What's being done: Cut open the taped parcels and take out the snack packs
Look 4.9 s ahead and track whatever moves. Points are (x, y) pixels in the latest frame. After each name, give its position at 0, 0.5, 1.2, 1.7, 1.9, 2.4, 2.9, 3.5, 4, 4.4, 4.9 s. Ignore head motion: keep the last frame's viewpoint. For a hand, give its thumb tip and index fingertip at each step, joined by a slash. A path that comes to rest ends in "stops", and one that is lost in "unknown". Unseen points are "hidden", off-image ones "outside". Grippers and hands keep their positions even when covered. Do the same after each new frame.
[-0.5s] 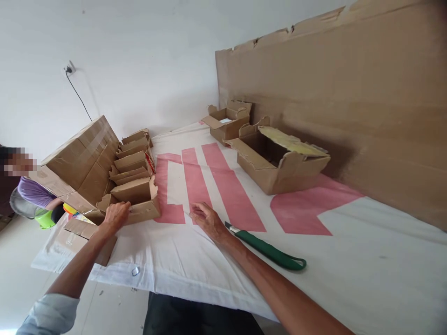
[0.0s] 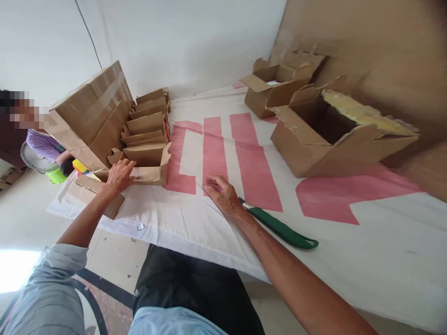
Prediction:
left hand: (132, 177)/(136, 167) (136, 231)/(138, 227) (140, 230)/(142, 235) (138, 228)/(140, 235) (137, 228)/(140, 232) (87, 196)/(92, 198) (89, 174)/(93, 176) (94, 175)/(94, 177) unknown
right hand: (203, 185)/(204, 180) (196, 192)/(195, 188) (151, 223)/(147, 222) (140, 227)/(141, 228) (136, 223)/(139, 227) (142, 219)/(145, 225) (147, 220)/(148, 224) (146, 220)/(147, 223) (146, 221)/(146, 223) (146, 220)/(145, 222) (149, 218)/(145, 218)

